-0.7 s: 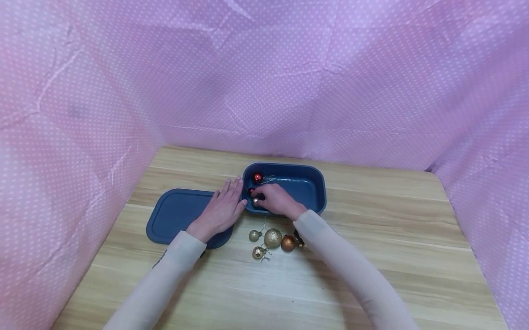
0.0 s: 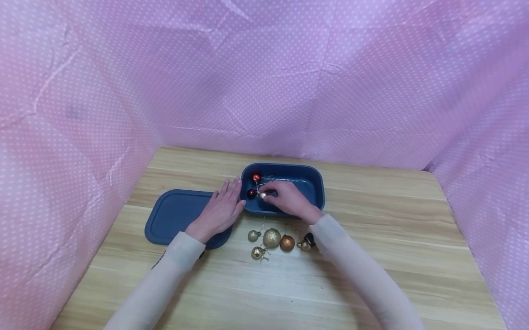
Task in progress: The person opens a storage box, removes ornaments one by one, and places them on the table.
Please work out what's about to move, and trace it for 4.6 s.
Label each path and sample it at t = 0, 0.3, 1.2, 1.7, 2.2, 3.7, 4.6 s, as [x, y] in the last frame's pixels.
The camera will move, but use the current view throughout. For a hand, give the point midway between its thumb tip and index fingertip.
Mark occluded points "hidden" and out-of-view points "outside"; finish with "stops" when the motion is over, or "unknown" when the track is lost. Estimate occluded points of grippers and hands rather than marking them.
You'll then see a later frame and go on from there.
small pale gold ball ornament: [263, 195] [270, 195] [291, 205] [305, 210] [319, 215] [340, 233] [338, 242]
right hand: [258, 196] [266, 196] [289, 206] [303, 212] [317, 217] [339, 236] [337, 245]

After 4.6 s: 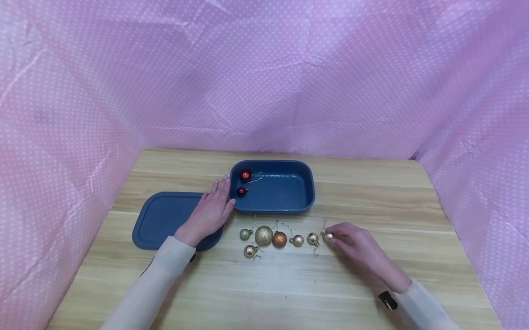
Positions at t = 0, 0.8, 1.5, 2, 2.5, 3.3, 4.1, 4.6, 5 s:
right hand: [328, 239] [328, 241] [325, 221] [285, 205] [255, 194] [241, 189] [236, 190] [237, 190] [242, 185]

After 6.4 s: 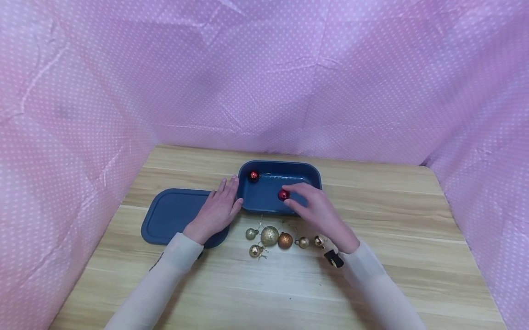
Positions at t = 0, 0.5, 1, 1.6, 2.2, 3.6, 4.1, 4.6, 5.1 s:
small dark red ball ornament: [283, 194] [301, 198] [320, 203] [338, 215] [352, 227] [352, 242] stops
right hand: [282, 195] [301, 201] [320, 206] [340, 218] [354, 230] [351, 245] [352, 244] [318, 209] [273, 180]

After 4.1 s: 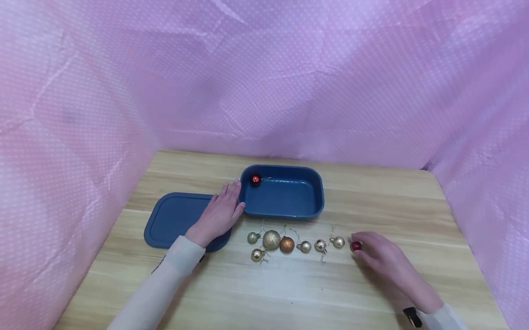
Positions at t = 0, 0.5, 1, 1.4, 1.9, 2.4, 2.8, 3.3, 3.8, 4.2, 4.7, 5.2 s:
shiny bright red ball ornament: [255, 180] [255, 180] [255, 180] [255, 180] [255, 180] [256, 183] [256, 185] [258, 177] [262, 176] [263, 181] [269, 189] [284, 193]
right hand: [354, 247] [319, 213] [275, 184] [259, 180] [252, 180] [252, 185] [251, 185] [253, 177] [257, 176] [258, 181] [265, 189] [280, 194]

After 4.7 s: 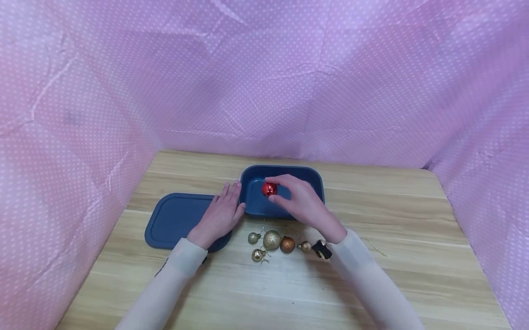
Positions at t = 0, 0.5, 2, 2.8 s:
shiny bright red ball ornament: [269, 189] [284, 193] [332, 222] [342, 241]
right hand: [265, 190] [280, 194] [332, 225] [341, 244]

